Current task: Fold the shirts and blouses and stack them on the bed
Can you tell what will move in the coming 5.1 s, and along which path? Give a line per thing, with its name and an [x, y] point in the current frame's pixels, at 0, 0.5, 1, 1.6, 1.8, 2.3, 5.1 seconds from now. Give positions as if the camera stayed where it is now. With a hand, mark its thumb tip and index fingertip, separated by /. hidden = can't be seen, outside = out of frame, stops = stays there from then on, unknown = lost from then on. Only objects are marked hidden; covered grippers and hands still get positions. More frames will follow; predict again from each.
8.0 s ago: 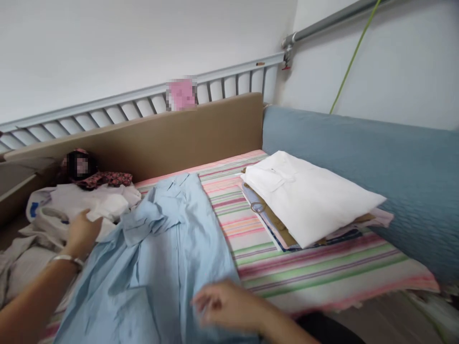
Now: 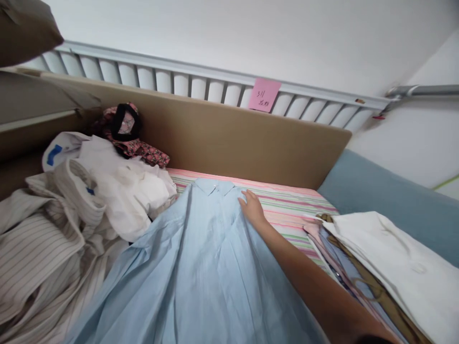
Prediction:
light blue shirt: [208, 272] [193, 297] [183, 326] outside outside outside [222, 261]
right hand: [239, 202]/[241, 195] [234, 247]/[236, 231] [212, 329]/[210, 296] outside outside [227, 97]/[223, 82] [182, 220]/[188, 208]

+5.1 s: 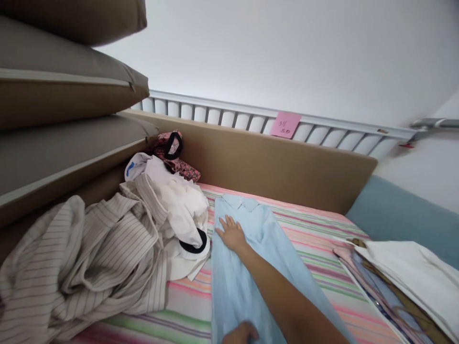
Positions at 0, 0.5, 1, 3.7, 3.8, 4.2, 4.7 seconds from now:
light blue shirt: [255, 272] [279, 327] outside hidden outside [293, 338] [284, 331]
right hand: [216, 230]/[220, 219] [350, 343]/[329, 318] outside unknown

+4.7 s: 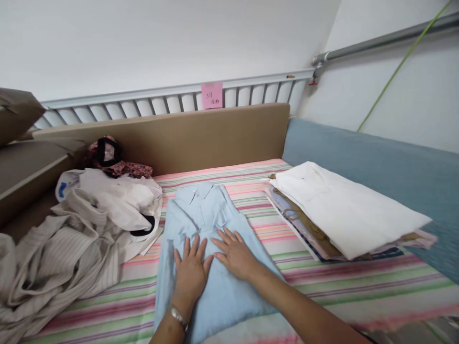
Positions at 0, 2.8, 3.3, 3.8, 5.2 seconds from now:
light blue shirt: [209, 258] [214, 252] [211, 251] [221, 242] [228, 262]
left hand: [211, 254]/[209, 239] [175, 215]/[174, 218] [180, 227]/[177, 224] [168, 276]/[171, 273] [194, 260]/[184, 246]
right hand: [214, 253]/[211, 238] [236, 205]/[240, 207] [238, 217]/[236, 214] [280, 238]/[270, 238] unknown

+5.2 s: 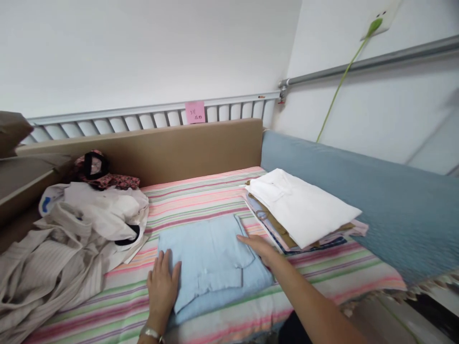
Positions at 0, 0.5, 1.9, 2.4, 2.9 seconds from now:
light blue shirt: [208, 263] [205, 268] hidden [355, 252] [297, 201]

